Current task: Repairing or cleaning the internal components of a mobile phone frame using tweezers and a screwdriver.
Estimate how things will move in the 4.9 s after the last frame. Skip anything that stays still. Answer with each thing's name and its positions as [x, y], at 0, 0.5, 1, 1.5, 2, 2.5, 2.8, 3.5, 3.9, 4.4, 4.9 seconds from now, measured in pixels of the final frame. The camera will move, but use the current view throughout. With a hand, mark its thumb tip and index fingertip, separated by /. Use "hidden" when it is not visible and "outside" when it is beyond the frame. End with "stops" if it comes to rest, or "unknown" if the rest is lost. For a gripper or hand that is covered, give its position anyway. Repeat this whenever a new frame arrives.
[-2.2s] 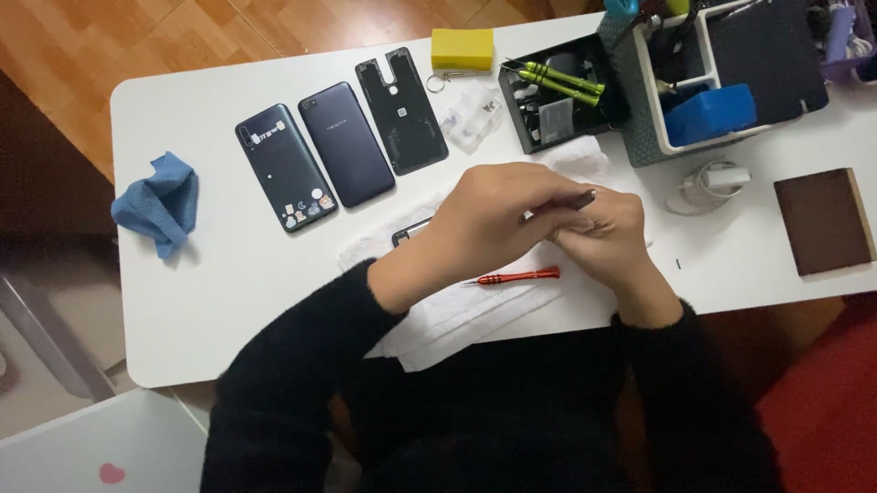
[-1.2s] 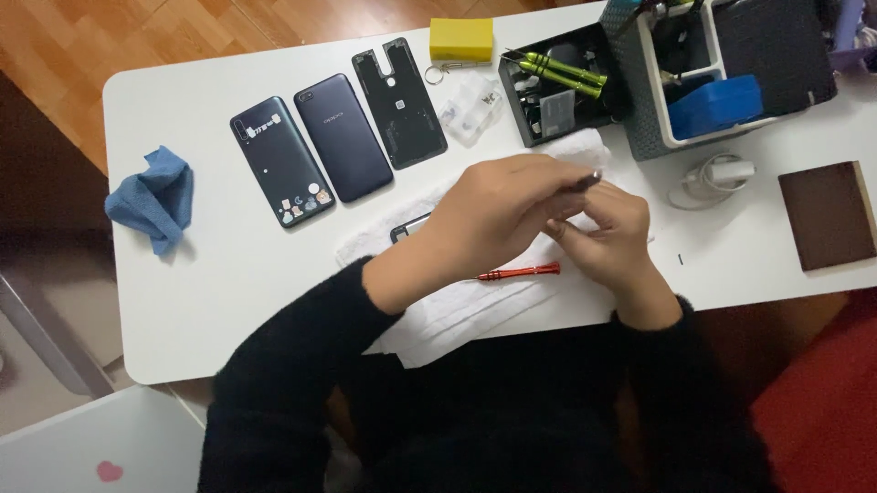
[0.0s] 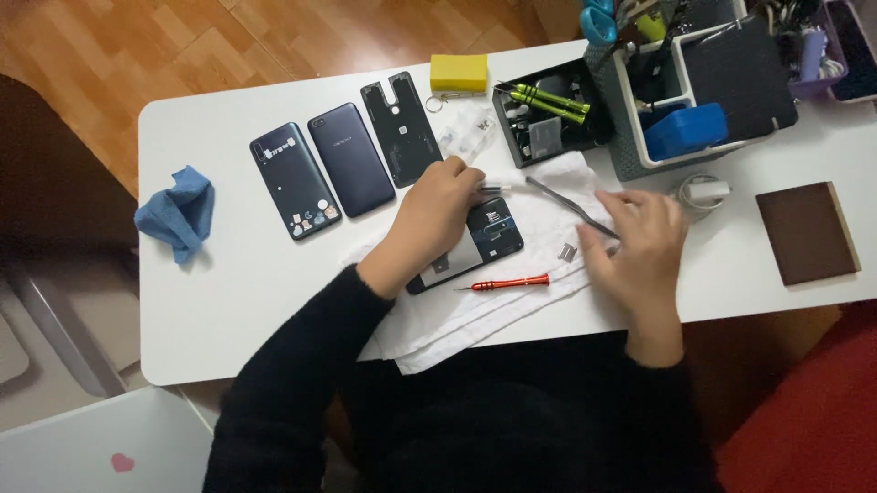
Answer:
opened black phone frame: [466, 246] [466, 246] [465, 247] [456, 245] [502, 228] [453, 220] [449, 222] [472, 208] [465, 244] [472, 246] [479, 243]
curved metal tweezers: [575, 208] [566, 206] [555, 204] [563, 205] stops
thin silver pry tool: [493, 189] [472, 183] [448, 189] stops
small black camera module: hidden hidden hidden hidden [545, 235] [534, 236] [526, 237] [508, 239] stops
left hand: [478, 194]/[476, 186] [456, 192]/[457, 189] [480, 250]/[447, 223] [473, 220]/[466, 204] [484, 224]/[498, 219] [456, 196]/[456, 188] [457, 191]/[459, 180] [480, 213]/[471, 214] [492, 214]/[499, 211] [501, 223]/[503, 219] [492, 222]/[491, 222]
right hand: [584, 224]/[600, 197] [495, 179]/[490, 179] [573, 200]/[577, 182] [558, 220]/[551, 190] [563, 197]/[530, 174] [541, 196]/[514, 199] [490, 221]/[494, 210] [586, 177]/[540, 143] [569, 195]/[548, 174] [531, 202]/[534, 195] [533, 197]/[534, 192]

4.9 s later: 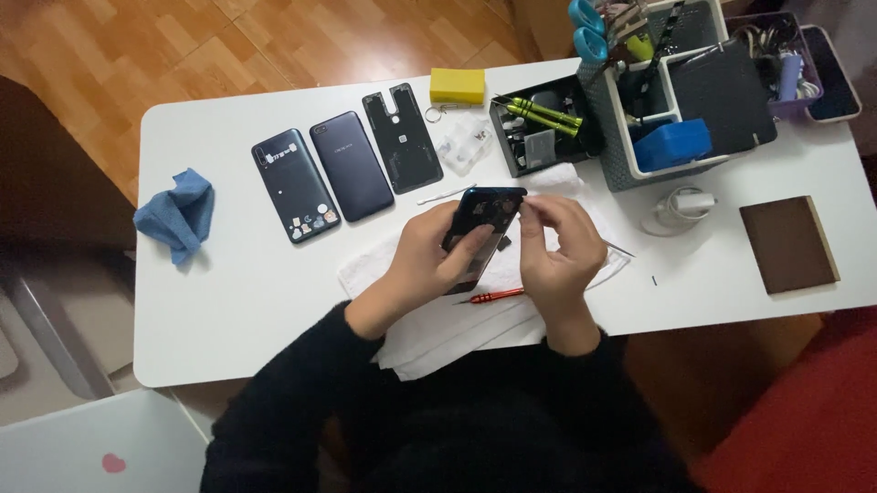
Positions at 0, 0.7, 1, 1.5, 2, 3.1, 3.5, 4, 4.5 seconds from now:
opened black phone frame: [477, 240] [450, 255] [451, 256] [452, 253] [452, 253] [451, 242] [448, 241] [450, 240] [458, 235]
red screwdriver: [502, 294] [502, 294] [502, 294] [502, 294] [502, 294] [502, 294] [502, 294] [507, 288] [513, 281]
small silver phone component: hidden [564, 210] [570, 207] [574, 203] hidden hidden hidden [600, 200] [600, 200]
left hand: [487, 227]/[486, 227] [470, 235]/[468, 196] [469, 235]/[467, 197] [533, 232]/[557, 204] [480, 203]/[495, 194] [483, 269]/[483, 196] [480, 272]/[483, 197] [484, 271]/[484, 197] [491, 266]/[484, 202]
right hand: [526, 204]/[527, 199] [550, 217]/[561, 199] [566, 210]/[564, 197] [573, 205]/[577, 196] [595, 200]/[597, 195] [597, 210]/[593, 199] [574, 219]/[575, 204] [533, 287]/[530, 275] [613, 222]/[609, 196]

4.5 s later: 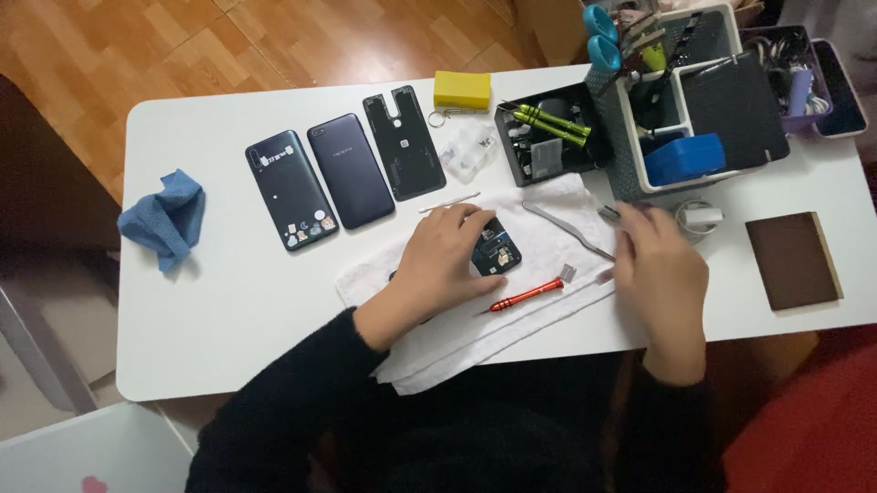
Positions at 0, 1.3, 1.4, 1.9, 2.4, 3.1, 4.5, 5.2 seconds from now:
opened black phone frame: [477, 260] [475, 259] [476, 259] [479, 258] [480, 253] [486, 255] [478, 284] [463, 282]
curved metal tweezers: [578, 236] [578, 236] [578, 236] [578, 236] [578, 236] hidden [616, 248] [595, 244]
small silver phone component: [610, 214] [531, 244] [516, 257] [541, 238] [559, 236] [584, 221] [535, 204] [535, 204]
left hand: [496, 280]/[491, 213] [497, 273]/[492, 219] [497, 274]/[492, 220] [497, 274]/[493, 214] [496, 267]/[489, 204] [493, 265]/[493, 207] [492, 229]/[490, 196] [492, 230]/[487, 206]
right hand: [623, 236]/[618, 210] [534, 251]/[531, 240] [527, 261]/[523, 254] [545, 246]/[544, 244] [576, 229]/[574, 222] [603, 227]/[604, 215] [589, 237]/[562, 243] [556, 233]/[537, 241]

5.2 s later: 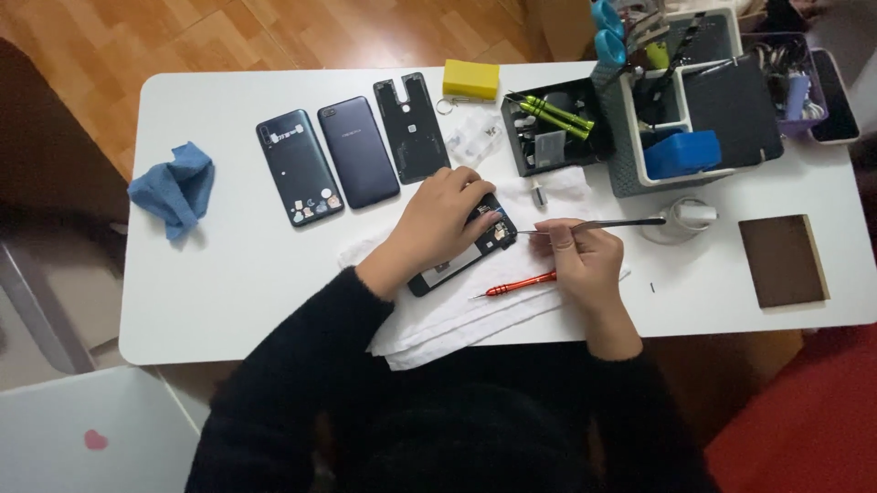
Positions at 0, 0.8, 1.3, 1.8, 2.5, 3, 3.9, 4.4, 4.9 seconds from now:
curved metal tweezers: [592, 225] [540, 192] [567, 179] [539, 213] [543, 172] [570, 182] [477, 148] [579, 188] [572, 198]
right hand: [555, 218]/[537, 227] [515, 205]/[526, 224] [528, 193]/[527, 218] [504, 212]/[526, 232] [517, 185]/[523, 215] [532, 198]/[525, 221] [503, 193]/[499, 207] [540, 196]/[529, 215] [530, 203]/[526, 222]

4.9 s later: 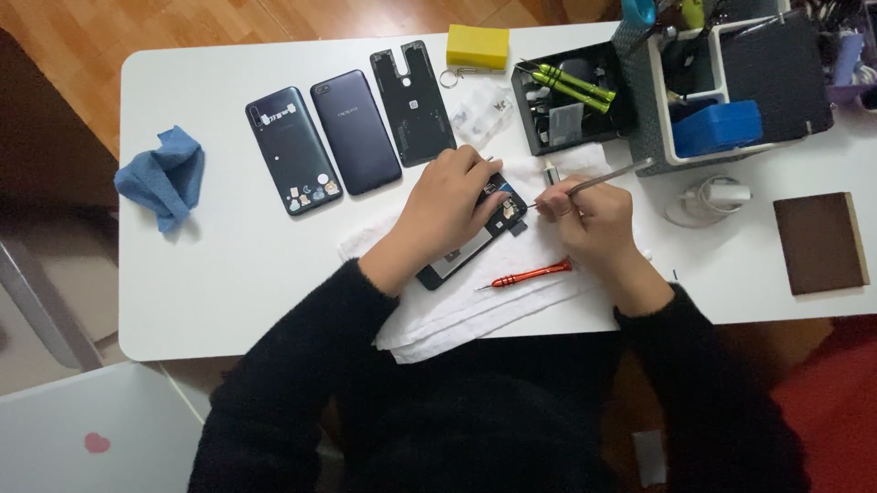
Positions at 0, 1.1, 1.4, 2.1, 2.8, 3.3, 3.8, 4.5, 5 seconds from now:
opened black phone frame: [473, 233] [452, 268] stops
left hand: [498, 193]/[494, 169] [528, 186]/[574, 187] [551, 174]/[569, 183] [546, 175]/[557, 177] [548, 178]/[556, 184] [558, 187]/[561, 162] [541, 185]/[550, 187] [541, 185]/[551, 187] [546, 187]/[548, 180]
right hand: [544, 187]/[540, 207] [571, 161]/[543, 157] [541, 176]/[546, 162] [547, 144]/[554, 134] [555, 140]/[541, 130] [557, 144]/[571, 136] [546, 160]/[544, 142] [550, 162]/[542, 142] [542, 141]/[551, 138]

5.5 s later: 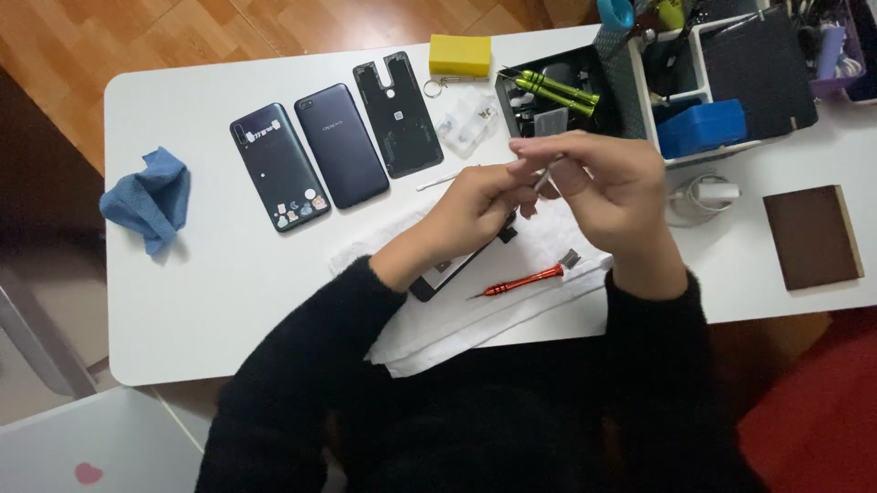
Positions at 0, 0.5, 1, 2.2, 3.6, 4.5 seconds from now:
red screwdriver: [522, 281] [522, 281] [522, 281] [510, 172] [517, 192] hidden
small silver phone component: [541, 178] [539, 175] [542, 179] [509, 191] hidden hidden
left hand: [526, 196]/[547, 205] [531, 190]/[537, 184] [533, 194]/[549, 197] [510, 192]/[520, 181] [520, 205]/[522, 203] [519, 205]/[533, 206]
right hand: [550, 160]/[522, 150] [535, 155]/[537, 138] [540, 178]/[544, 165] [511, 170]/[504, 144] [524, 186]/[532, 193] [550, 187]/[556, 192]

